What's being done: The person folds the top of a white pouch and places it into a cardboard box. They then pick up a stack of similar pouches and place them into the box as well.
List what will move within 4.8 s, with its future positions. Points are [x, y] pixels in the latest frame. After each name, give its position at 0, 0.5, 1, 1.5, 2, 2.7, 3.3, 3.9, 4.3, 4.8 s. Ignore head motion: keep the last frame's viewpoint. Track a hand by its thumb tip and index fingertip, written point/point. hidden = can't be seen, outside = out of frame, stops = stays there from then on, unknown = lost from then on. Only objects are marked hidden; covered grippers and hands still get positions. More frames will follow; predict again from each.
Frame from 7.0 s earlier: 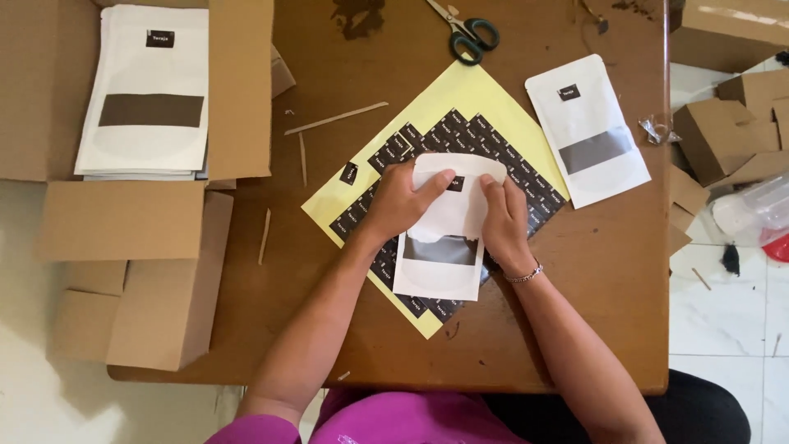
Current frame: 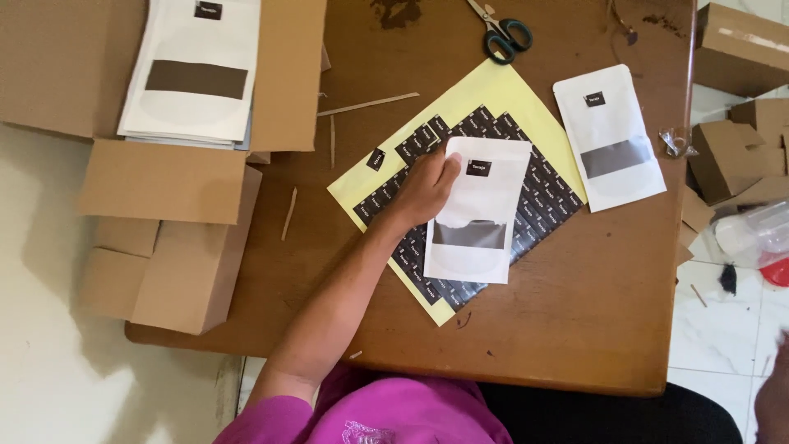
white pouch with window and black label: [476, 211] [479, 208] [479, 203] [482, 208] [496, 214] [481, 211] stops
left hand: [458, 155]/[448, 175] [464, 156]/[466, 162] [467, 152]/[465, 170] [477, 149]/[460, 174] [486, 162]/[460, 189] [473, 155]/[456, 180] [460, 153]/[457, 179] [461, 155]/[461, 180] [459, 155]/[455, 180] [473, 158]/[460, 181]

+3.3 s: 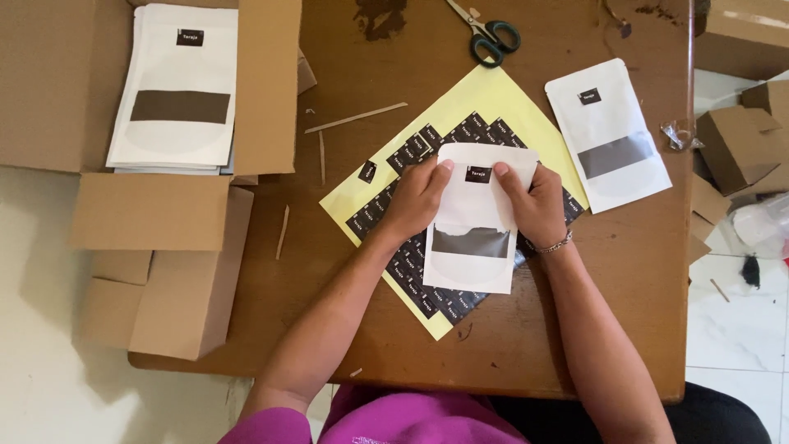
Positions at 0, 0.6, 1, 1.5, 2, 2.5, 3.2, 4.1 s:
left hand: [447, 163]/[447, 189] [447, 164]/[450, 190] [446, 164]/[445, 190] [459, 168]/[449, 190] [464, 166]/[449, 192] [471, 172]/[453, 193] [471, 184]/[462, 188] [468, 171]/[455, 188]
right hand: [500, 164]/[510, 190] [497, 165]/[507, 189] [499, 165]/[507, 187] [498, 166]/[506, 186] [498, 168]/[507, 189] [491, 168]/[495, 171] [474, 170]/[499, 190] [510, 168]/[507, 189]

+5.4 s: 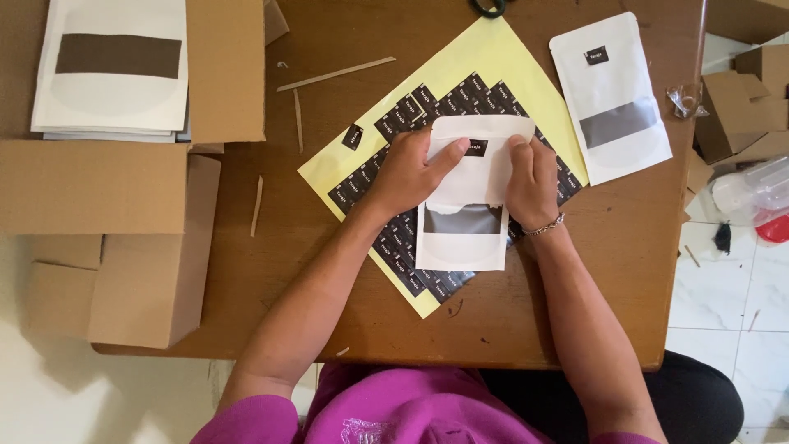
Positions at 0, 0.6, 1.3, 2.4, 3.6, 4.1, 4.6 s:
left hand: [471, 138]/[453, 152] [470, 140]/[451, 156] [468, 149]/[449, 165] [449, 136]/[445, 160] [448, 140]/[460, 134] [437, 134]/[447, 128] [438, 132]/[443, 140]
right hand: [518, 142]/[503, 163] [515, 137]/[506, 166] [504, 136]/[501, 163] [491, 135]/[501, 155] [491, 136]/[500, 154] [498, 133]/[507, 153] [497, 129]/[506, 152]

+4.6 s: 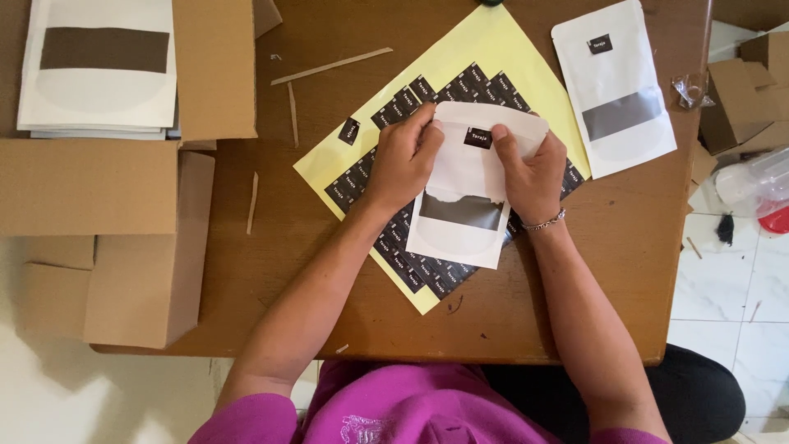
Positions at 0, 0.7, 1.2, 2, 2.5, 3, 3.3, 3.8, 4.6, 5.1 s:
white pouch with window and black label: [467, 185] [468, 189] [473, 182] [471, 151] [481, 161] [464, 180] [466, 182] [464, 182] stops
left hand: [436, 126]/[441, 134] [442, 130]/[439, 135] [463, 134]/[451, 130] [430, 107]/[439, 115] [456, 129]/[433, 65] [471, 138]/[454, 146] [455, 129]/[435, 160] [445, 126]/[434, 157] [434, 124]/[427, 157] [432, 126]/[427, 155]
right hand: [497, 123]/[506, 145] [494, 125]/[504, 148] [499, 117]/[508, 142] [495, 124]/[498, 113] [533, 158]/[460, 117] [512, 124]/[503, 127] [510, 125]/[502, 131] [509, 126]/[502, 136] [517, 134]/[506, 149] [508, 129]/[503, 151]

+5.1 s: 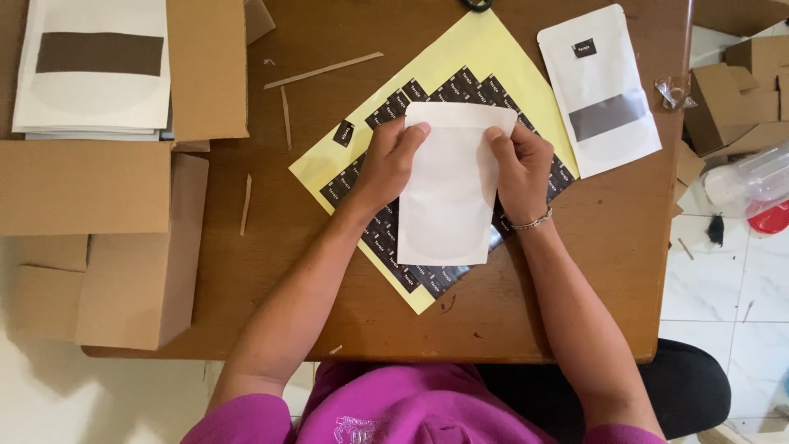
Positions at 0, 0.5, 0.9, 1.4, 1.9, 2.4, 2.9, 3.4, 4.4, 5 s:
left hand: [421, 127]/[417, 156] [424, 131]/[423, 155] [428, 133]/[429, 150] [430, 133]/[435, 149] [435, 137]/[423, 163] [426, 133]/[427, 158] [428, 130]/[435, 138] [438, 129]/[441, 133] [452, 131]/[440, 138] [456, 136]/[437, 155]
right hand: [496, 130]/[492, 152] [490, 134]/[487, 167] [486, 138]/[490, 174] [484, 143]/[480, 170] [478, 143]/[481, 169] [486, 140]/[477, 164] [484, 143]/[476, 160] [483, 142]/[475, 156] [473, 144]/[474, 165] [468, 145]/[472, 168]

